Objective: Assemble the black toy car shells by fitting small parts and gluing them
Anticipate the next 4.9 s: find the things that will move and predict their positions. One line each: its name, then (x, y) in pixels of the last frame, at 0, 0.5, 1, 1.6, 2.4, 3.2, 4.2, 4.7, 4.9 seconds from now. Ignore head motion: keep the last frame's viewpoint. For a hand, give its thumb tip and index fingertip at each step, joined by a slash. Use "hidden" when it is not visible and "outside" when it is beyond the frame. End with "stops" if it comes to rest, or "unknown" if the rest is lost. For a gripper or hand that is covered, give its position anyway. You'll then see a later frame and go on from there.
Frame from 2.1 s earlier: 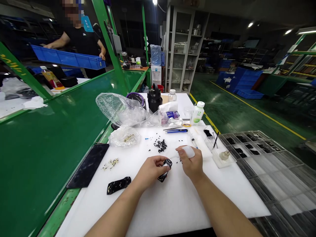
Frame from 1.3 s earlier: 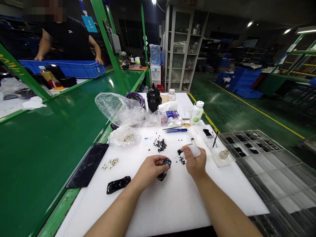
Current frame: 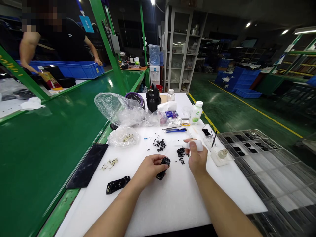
black toy car shell: (162, 168) (161, 166) (158, 166) (162, 168) (160, 165) (160, 165) (160, 162) (159, 159) (158, 160)
white glue squeeze bottle: (194, 145) (172, 149) stops
left hand: (170, 166)/(169, 161) (167, 164)/(165, 159) (165, 163)/(165, 157) (165, 168)/(165, 159) (164, 161)/(162, 158) (164, 159)/(163, 157) (165, 160)/(165, 158) (161, 156)/(159, 150) (162, 156)/(159, 152)
right hand: (189, 142)/(182, 142) (171, 151)/(170, 144) (177, 160)/(174, 166) (168, 163)/(171, 159) (172, 153)/(168, 151) (171, 155)/(170, 154) (168, 158)/(168, 157) (171, 154)/(167, 152) (170, 155)/(168, 154)

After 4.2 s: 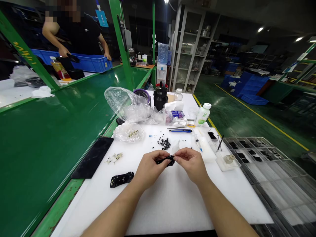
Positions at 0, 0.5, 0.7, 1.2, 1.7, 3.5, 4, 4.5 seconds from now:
black toy car shell: (166, 161) (165, 158) (164, 159) (163, 159) (164, 158) hidden hidden (147, 207)
left hand: (171, 160)/(171, 158) (168, 155)/(165, 149) (168, 155)/(165, 150) stops

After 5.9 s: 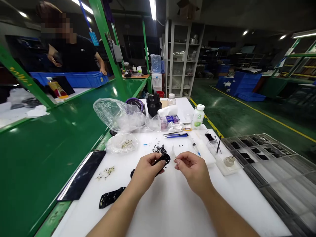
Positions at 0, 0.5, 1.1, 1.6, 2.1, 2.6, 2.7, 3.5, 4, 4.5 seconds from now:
black toy car shell: (162, 161) (161, 163) (162, 163) (162, 163) (162, 165) (163, 169) (163, 169) (163, 171) (163, 175) (163, 174)
thin applicator stick: (175, 160) (173, 161) (172, 161) (172, 162) (171, 164) (173, 164) (173, 164) (173, 166) (171, 169) (172, 169)
left hand: (168, 161)/(165, 164) (167, 164)/(166, 166) (167, 164)/(167, 166) (167, 164)/(167, 165) (168, 165)/(167, 167) (168, 170)/(170, 172) (168, 170)/(170, 173) (168, 172)/(170, 175) (167, 175)/(170, 178) (168, 174)/(170, 178)
right hand: (176, 160)/(176, 163) (175, 163)/(174, 163) (173, 163)/(171, 162) (175, 164)/(172, 165) (175, 166)/(171, 167) (176, 163)/(172, 165) (175, 164)/(172, 166) (175, 167)/(172, 170) (174, 171)/(170, 173) (175, 170)/(170, 171)

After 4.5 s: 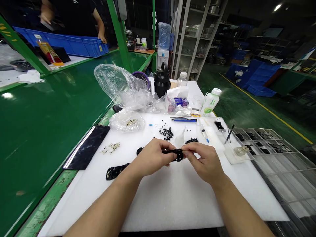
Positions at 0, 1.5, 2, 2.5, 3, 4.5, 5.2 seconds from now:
black toy car shell: (173, 155) (171, 149) (170, 150) (170, 150) (171, 150) (175, 157) (177, 160)
thin applicator stick: (183, 151) (183, 151) (181, 152) (181, 152) (181, 148) (261, 142) hidden
left hand: (179, 156)/(180, 159) (177, 150)/(175, 153) (175, 151)/(175, 155) (175, 151)/(175, 155) (177, 151)/(176, 154) (179, 149)/(177, 144) (179, 152)/(177, 142)
right hand: (186, 152)/(181, 152) (186, 151)/(185, 154) (185, 153)/(184, 157) (186, 154)/(183, 157) (180, 149)/(181, 148) (267, 144)/(265, 141) unknown

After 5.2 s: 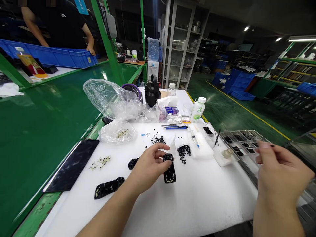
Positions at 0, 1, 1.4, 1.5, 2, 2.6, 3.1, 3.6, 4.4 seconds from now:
black toy car shell: (169, 169) (168, 161) (172, 160) (173, 160) (174, 161) (174, 162) (174, 162) (179, 157) (184, 154)
thin applicator stick: hidden (185, 139) (186, 139) (186, 139) (186, 139) (184, 139) (184, 139) (190, 138) (195, 136)
left hand: (170, 160)/(168, 150) (170, 153)/(164, 146) (166, 151)/(167, 153) (167, 152)/(167, 154) (168, 153)/(169, 158) (168, 154)/(169, 159) (168, 155)/(167, 161) (162, 156)/(168, 153) (160, 163)/(161, 165)

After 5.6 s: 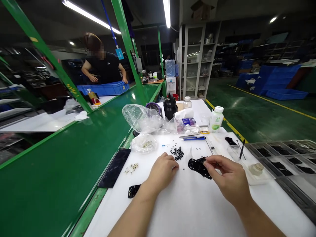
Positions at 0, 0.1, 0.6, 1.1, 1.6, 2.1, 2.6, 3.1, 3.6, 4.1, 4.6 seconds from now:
black toy car shell: (200, 167) (201, 168) (200, 168) (200, 166) (200, 166) (199, 166) (199, 168) (198, 170) (197, 172) (197, 178) (197, 178)
thin applicator stick: (209, 147) (210, 148) (210, 148) (210, 148) (209, 147) (208, 147) (206, 147) (203, 147) (201, 149) (198, 151) (218, 141)
tiny black car part: hidden hidden hidden hidden hidden (181, 158) (185, 162) (185, 163) (186, 166) (187, 172) hidden
left hand: (176, 167)/(179, 170) (176, 168)/(179, 169) (178, 166)/(180, 170) (176, 164)/(180, 166) (177, 164)/(181, 167) (179, 159)/(180, 161) (184, 160)/(184, 163) (185, 163)/(182, 161) (187, 166)/(184, 164) (188, 172)/(186, 170) (188, 173)/(187, 170)
right hand: (207, 164)/(206, 162) (207, 164)/(206, 162) (207, 164)/(206, 162) (207, 163)/(206, 160) (207, 163)/(206, 161) (205, 163)/(204, 161) (205, 163)/(205, 160) (203, 165)/(203, 162) (203, 167)/(201, 165) (203, 172)/(201, 173) (220, 170)/(215, 159)

